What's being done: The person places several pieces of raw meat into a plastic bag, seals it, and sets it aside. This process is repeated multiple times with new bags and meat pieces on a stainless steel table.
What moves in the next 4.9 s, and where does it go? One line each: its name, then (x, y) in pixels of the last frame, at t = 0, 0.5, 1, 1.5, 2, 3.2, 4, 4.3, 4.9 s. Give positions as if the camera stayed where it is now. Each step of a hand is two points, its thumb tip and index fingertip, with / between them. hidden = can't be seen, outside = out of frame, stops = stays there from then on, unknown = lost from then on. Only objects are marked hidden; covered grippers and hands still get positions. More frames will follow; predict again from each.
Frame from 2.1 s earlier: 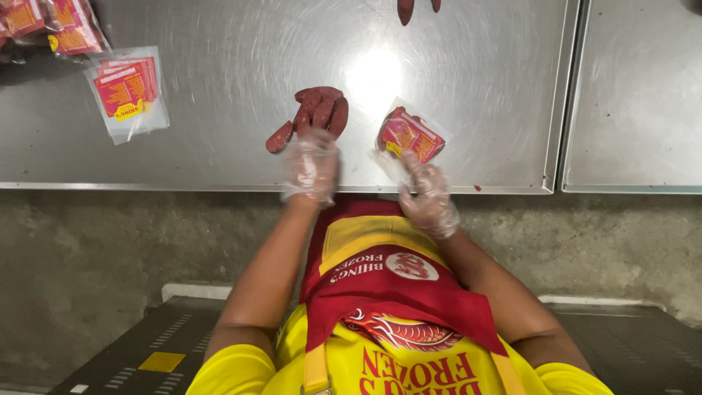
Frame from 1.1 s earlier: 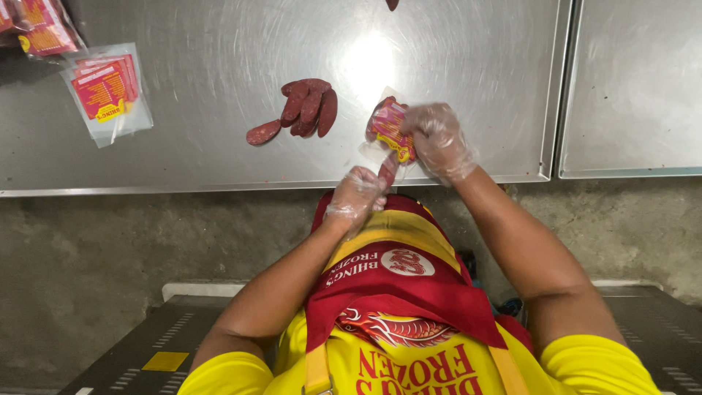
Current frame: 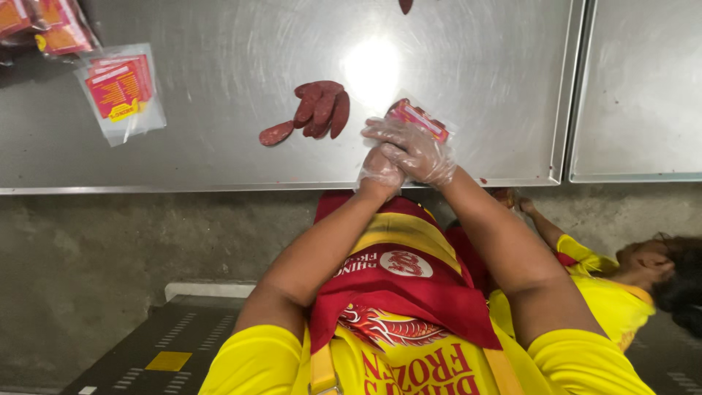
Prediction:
printed plastic bag of meat: (415, 126) (408, 150) (400, 150) (393, 143) (396, 145) (397, 146) (394, 136) (397, 139) (403, 140)
speckled red meat slice: (275, 134) (288, 154) (359, 192) hidden hidden hidden hidden hidden hidden
red meat slice: hidden hidden hidden hidden hidden (319, 128) (319, 128) (319, 121) (371, 179)
left hand: (406, 156)/(404, 151) (285, 157)/(288, 145) (352, 195)/(347, 194) (353, 160)/(354, 155) (311, 146)/(291, 131) (304, 143)/(286, 138) (390, 162)/(390, 170) (359, 147)/(357, 144) (361, 185)/(364, 177)
right hand: (382, 147)/(368, 132) (432, 109)/(423, 94) (389, 171)/(395, 152) (377, 170)/(379, 149) (376, 171)/(374, 153) (394, 172)/(403, 147) (388, 176)/(391, 170) (390, 175)/(396, 159) (388, 170)/(388, 155)

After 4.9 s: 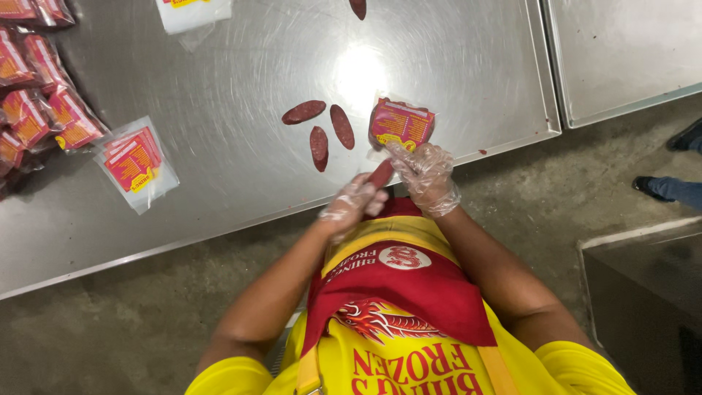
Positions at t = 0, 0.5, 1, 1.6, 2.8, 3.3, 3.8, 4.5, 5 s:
printed plastic bag of meat: (400, 127) (404, 126) (406, 123) (405, 120) (411, 127) (417, 127) (411, 124) stops
red meat slice: (319, 148) (322, 138) (375, 177) hidden hidden hidden hidden hidden hidden
red meat slice: (342, 126) (342, 126) (342, 126) (342, 126) (342, 126) (376, 121) (403, 160) (388, 173) hidden
left hand: (373, 183)/(376, 174) (350, 155)/(336, 146) (373, 189)/(372, 182) (381, 143)/(388, 149) (409, 154)/(406, 165) (358, 142)/(345, 143) (382, 171)/(378, 175) (380, 184)/(378, 183) (397, 151)/(403, 145)
right hand: (394, 161)/(390, 147) (399, 160)/(395, 142) (392, 153)/(381, 138) (392, 153)/(382, 140) (412, 164)/(416, 157) (410, 158)/(406, 142) (406, 157)/(400, 141) stops

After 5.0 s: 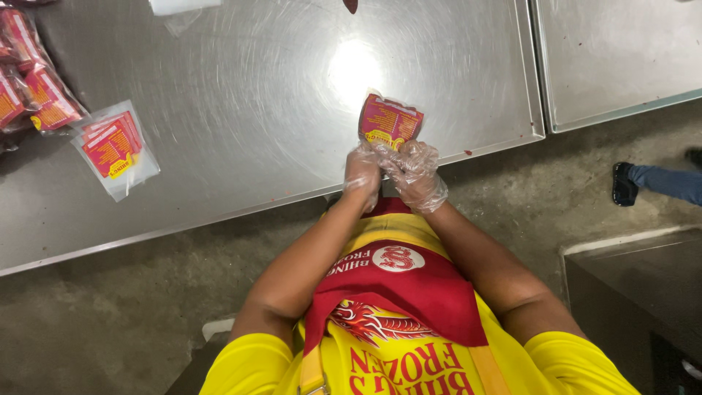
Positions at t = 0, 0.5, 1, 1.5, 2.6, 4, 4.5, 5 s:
printed plastic bag of meat: (389, 125) (386, 122) (398, 143) (400, 117) (322, 88) (348, 103) (277, 90) outside
left hand: (378, 152)/(384, 147) (351, 145)/(364, 123) (385, 135)/(390, 127) (387, 121)/(394, 119) (274, 68)/(294, 66) (334, 109)/(328, 97) (262, 103)/(250, 79) outside
right hand: (382, 161)/(377, 146) (401, 160)/(389, 126) (421, 137)/(422, 116) (424, 101)/(407, 89) (306, 65)/(309, 63) (341, 112)/(315, 85) (344, 79)/(337, 67) (338, 89)/(335, 82)

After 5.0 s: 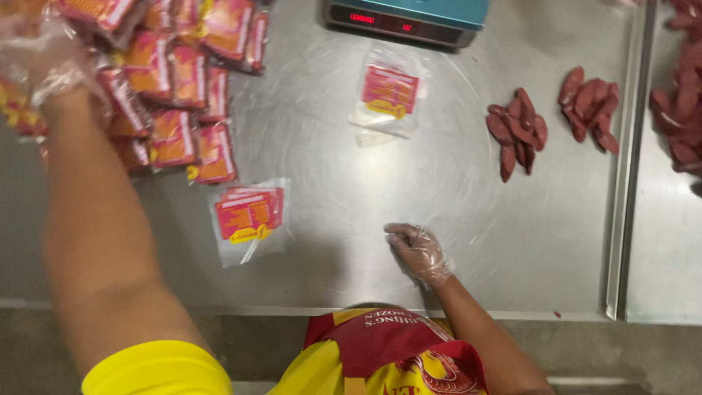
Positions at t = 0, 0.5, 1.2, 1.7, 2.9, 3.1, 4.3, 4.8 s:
printed plastic bag of meat: (20, 101) (230, 16) (230, 16) (230, 16) (230, 16) (230, 16) hidden hidden
clear bag with red and yellow label: (388, 94) (388, 94) (388, 94) (388, 94) (413, 177) (420, 184) (464, 231) (456, 230)
bunch of red meat slices: (516, 132) (516, 132) (526, 172) (495, 224) (511, 298) stops
left hand: outside (472, 114)/(473, 102) (534, 168)/(531, 154) (396, 121)/(400, 111) (406, 204)/(405, 196) (406, 214)/(397, 192) (385, 241)/(386, 233) (395, 251)/(393, 248)
right hand: (389, 239)/(386, 231) (428, 230)/(423, 224) (537, 168)/(551, 154) (454, 229)/(467, 204) (418, 215)/(427, 183) (429, 218)/(432, 194) (463, 242)/(455, 238) (457, 251)/(456, 239)

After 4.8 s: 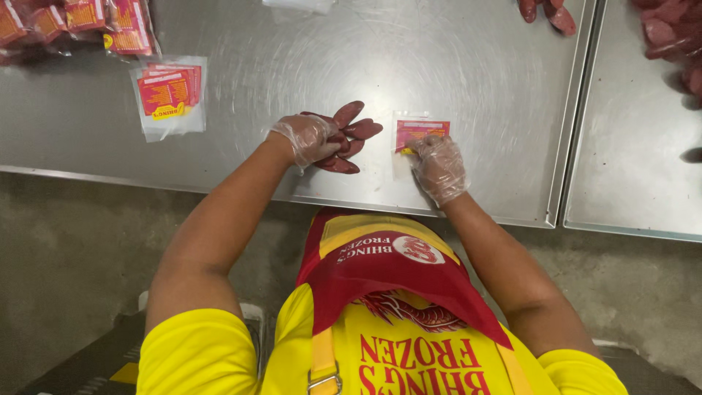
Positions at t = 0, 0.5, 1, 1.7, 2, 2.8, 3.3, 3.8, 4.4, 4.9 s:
clear bag with red and yellow label: (421, 139) (422, 138) (427, 134) (445, 94) (446, 77) (408, 98) (407, 91) (413, 86) (399, 93) (398, 87)
red meat slice: hidden hidden (368, 176) (416, 146) hidden hidden hidden hidden hidden hidden
red meat slice: hidden hidden (322, 130) (322, 130) (322, 130) (299, 125) (406, 153) hidden hidden hidden
red meat slice: (338, 166) (338, 166) (338, 166) (338, 166) (338, 166) (338, 166) (338, 166) (338, 166) (357, 158) (395, 132)
left hand: (335, 148)/(337, 147) (344, 120)/(356, 121) (363, 184)/(370, 180) (421, 160)/(410, 158) (409, 119)/(401, 117) (300, 137)/(302, 123) (408, 159)/(412, 155) (379, 134)/(379, 124) (359, 169)/(356, 167) (399, 137)/(397, 144)
right hand: (411, 155)/(410, 142) (396, 162)/(408, 131) (412, 152)/(413, 134) (422, 132)/(415, 120) (425, 120)/(414, 105) (425, 134)/(410, 108) (412, 124)/(403, 105) (419, 123)/(407, 104) (423, 123)/(401, 94) (414, 130)/(401, 99)

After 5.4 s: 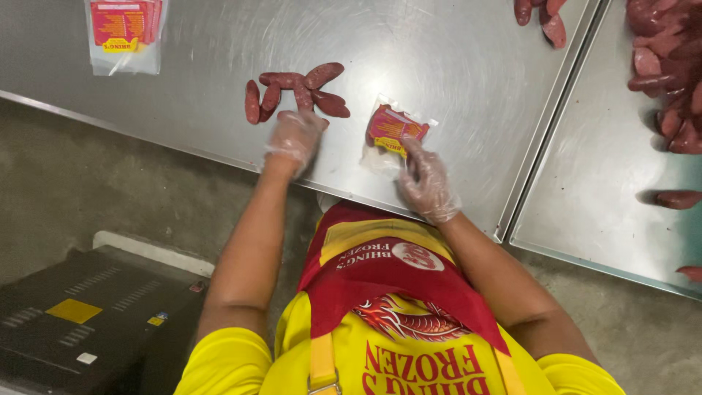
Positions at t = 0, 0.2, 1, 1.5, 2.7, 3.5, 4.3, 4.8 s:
clear bag with red and yellow label: (396, 133) (395, 136) (389, 122) (369, 116) (366, 151) (360, 142) stops
red meat slice: (303, 95) (304, 94) (354, 165) (369, 153) hidden hidden hidden hidden
red meat slice: (315, 125) (315, 125) (315, 125) (315, 125) (296, 153) hidden hidden hidden
red meat slice: hidden hidden (325, 104) (325, 104) (325, 104) (325, 104) (301, 139) (308, 151)
left hand: (324, 140)/(326, 135) (310, 92)/(302, 88) (346, 169)/(337, 165) (369, 160)/(362, 160) (296, 153)/(296, 145) (350, 170)/(353, 162) (294, 151)/(292, 130) (290, 139)/(291, 136)
right hand: (408, 165)/(402, 138) (418, 140)/(408, 134) (414, 132)/(404, 132) (358, 116)/(341, 108) (363, 154)/(376, 126) (354, 175)/(344, 161) (355, 171)/(351, 153) (354, 168)/(349, 152)

